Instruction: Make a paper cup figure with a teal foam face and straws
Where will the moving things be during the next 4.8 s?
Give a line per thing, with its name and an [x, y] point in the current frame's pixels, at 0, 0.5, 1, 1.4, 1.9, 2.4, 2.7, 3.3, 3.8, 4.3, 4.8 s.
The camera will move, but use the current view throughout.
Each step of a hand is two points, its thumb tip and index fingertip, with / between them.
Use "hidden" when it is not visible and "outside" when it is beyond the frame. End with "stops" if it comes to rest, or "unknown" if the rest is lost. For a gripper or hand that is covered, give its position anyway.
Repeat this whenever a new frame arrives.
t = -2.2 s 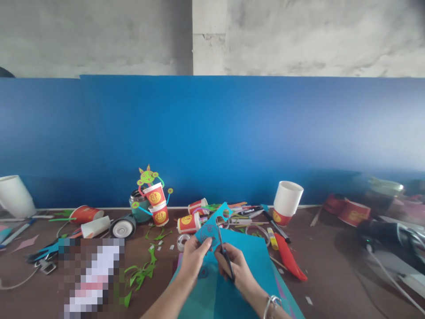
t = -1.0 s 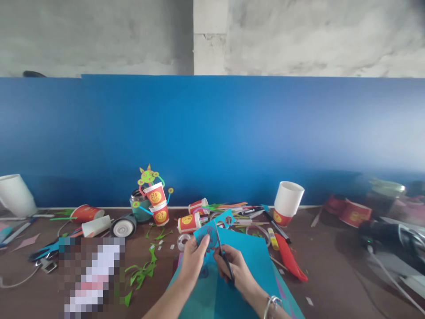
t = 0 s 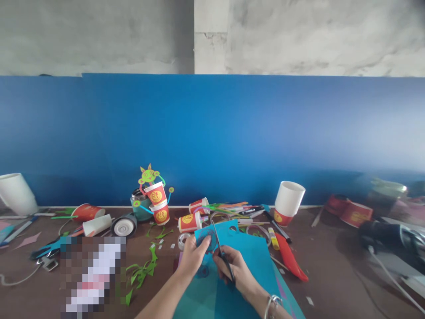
teal foam scrap with holes: [229, 229] [230, 232] [229, 237] [230, 235] [228, 239] [228, 238] [228, 240] [230, 243] [232, 248] [234, 247] [236, 247]
left hand: [212, 235]/[210, 248] [211, 235]/[208, 246] [212, 237]/[211, 243] [217, 241]/[217, 244] [218, 240]/[220, 241] [214, 237]/[214, 249] [215, 237]/[215, 247] [216, 238]/[214, 249] [211, 234]/[214, 240] unknown

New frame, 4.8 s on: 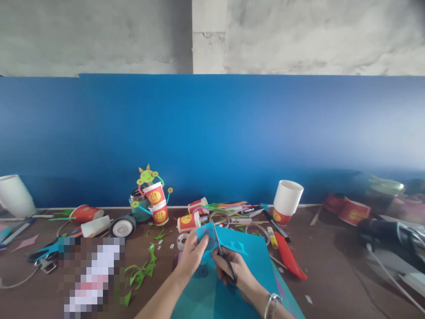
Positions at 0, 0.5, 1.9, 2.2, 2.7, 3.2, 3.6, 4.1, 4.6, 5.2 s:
teal foam scrap with holes: [235, 246] [231, 242] [223, 241] [223, 240] [223, 240] [224, 238] stops
left hand: [210, 234]/[213, 230] [209, 234]/[211, 228] [213, 237]/[215, 241] [213, 237]/[213, 243] [213, 239]/[213, 236] [212, 236]/[213, 243] [212, 236]/[214, 242] [212, 238]/[212, 235] [211, 240]/[212, 237] [211, 236]/[211, 245]

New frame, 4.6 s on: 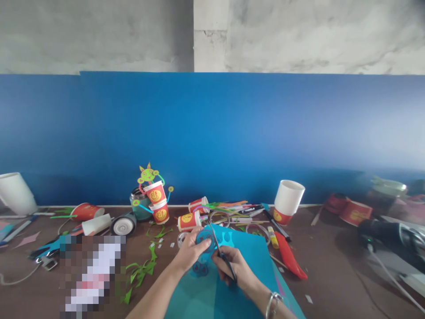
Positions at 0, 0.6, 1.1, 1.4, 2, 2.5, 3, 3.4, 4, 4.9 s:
teal foam scrap with holes: [226, 237] [226, 235] [226, 234] [226, 234] [225, 233] [223, 246] [222, 249] stops
left hand: [212, 240]/[213, 236] [211, 236]/[211, 244] stops
right hand: [210, 259]/[214, 264] [210, 258]/[214, 261] [210, 257]/[215, 261] [210, 258]/[214, 260] [212, 254]/[216, 240] [211, 255]/[215, 239] [211, 256]/[213, 242] stops

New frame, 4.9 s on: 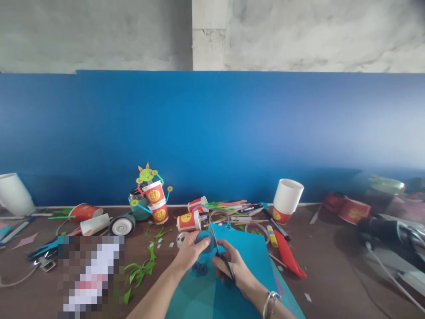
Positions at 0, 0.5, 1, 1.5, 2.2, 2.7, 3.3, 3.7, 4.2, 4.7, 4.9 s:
black-handled scissors: [219, 253] [219, 254] [218, 254] [218, 255] [216, 258] [224, 247] [233, 242] [230, 246] [229, 252] [233, 233] [230, 231]
teal foam face cutout: [205, 240] [203, 240] [202, 241] [202, 244] [200, 247] [200, 261] [195, 266] [195, 266] [197, 271] [200, 274] [201, 275]
teal foam scrap with holes: [220, 250] [218, 251] [215, 253] [212, 255] [211, 258] [212, 260] [177, 221] [156, 257] stops
large teal foam sheet: [249, 267] [249, 267] [249, 267] [249, 267] [249, 267] [249, 267] [249, 267] [249, 267] [249, 267] [236, 272] [232, 274]
left hand: [213, 238]/[211, 245] [211, 238]/[211, 242] [211, 239]/[210, 244] [211, 245]/[210, 248] [207, 249]/[208, 249] [203, 266]/[208, 253] [187, 253]/[185, 260] [165, 267]/[166, 262] [193, 273]/[200, 259] [211, 295]/[214, 258] [210, 292]/[211, 253]
right hand: [210, 256]/[211, 244] [210, 257]/[211, 245] [209, 258]/[210, 247] [209, 261]/[210, 258] [208, 264]/[208, 256] [216, 247]/[213, 244] [225, 237]/[227, 238] [222, 241]/[225, 239] [220, 249]/[222, 245] [230, 236]/[232, 229] [229, 238]/[230, 231]

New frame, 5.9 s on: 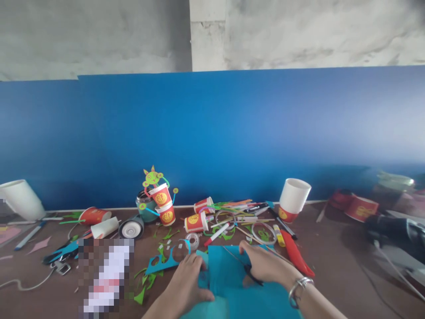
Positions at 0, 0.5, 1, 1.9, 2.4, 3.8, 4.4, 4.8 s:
teal foam face cutout: [204, 277] [202, 269] [209, 271] [204, 273] [201, 273] [215, 281] [208, 265] [204, 262]
left hand: [210, 303]/[204, 274] [206, 280]/[206, 264] [215, 285]/[217, 264] [202, 277]/[209, 255] [198, 276]/[207, 254] [228, 301]/[225, 277] [210, 262]/[203, 282] [216, 292]/[213, 295]

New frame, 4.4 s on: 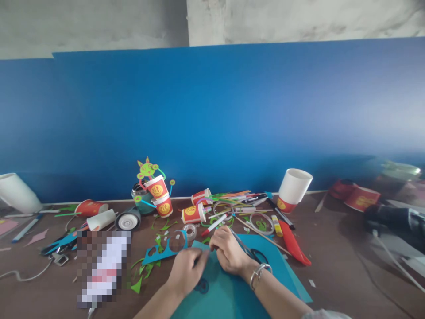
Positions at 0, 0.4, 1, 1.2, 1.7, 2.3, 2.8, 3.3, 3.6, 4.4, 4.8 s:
teal foam face cutout: [205, 254] [201, 252] [195, 248] [187, 253] [184, 243] [186, 245] [189, 247] [205, 246] [206, 250] [204, 235] [206, 249]
large teal foam sheet: [250, 285] [250, 285] [250, 285] [250, 285] [250, 285] [230, 291] [231, 278] stops
left hand: [207, 252]/[200, 270] [213, 279]/[210, 281] [197, 240]/[189, 259] [185, 231]/[181, 253] [185, 230]/[183, 256] [183, 230]/[181, 253] [189, 233]/[187, 256] [204, 234]/[207, 243] [204, 251]/[208, 240] [202, 235]/[199, 239] [203, 242]/[202, 232]
right hand: [219, 251]/[212, 254] [219, 251]/[212, 254] [214, 251]/[208, 255] [205, 268]/[202, 270] [197, 294]/[198, 285] [197, 273]/[194, 263] [217, 253]/[213, 248] [210, 241]/[207, 240] [219, 246]/[210, 245] [214, 239]/[210, 238] [225, 273]/[222, 279]

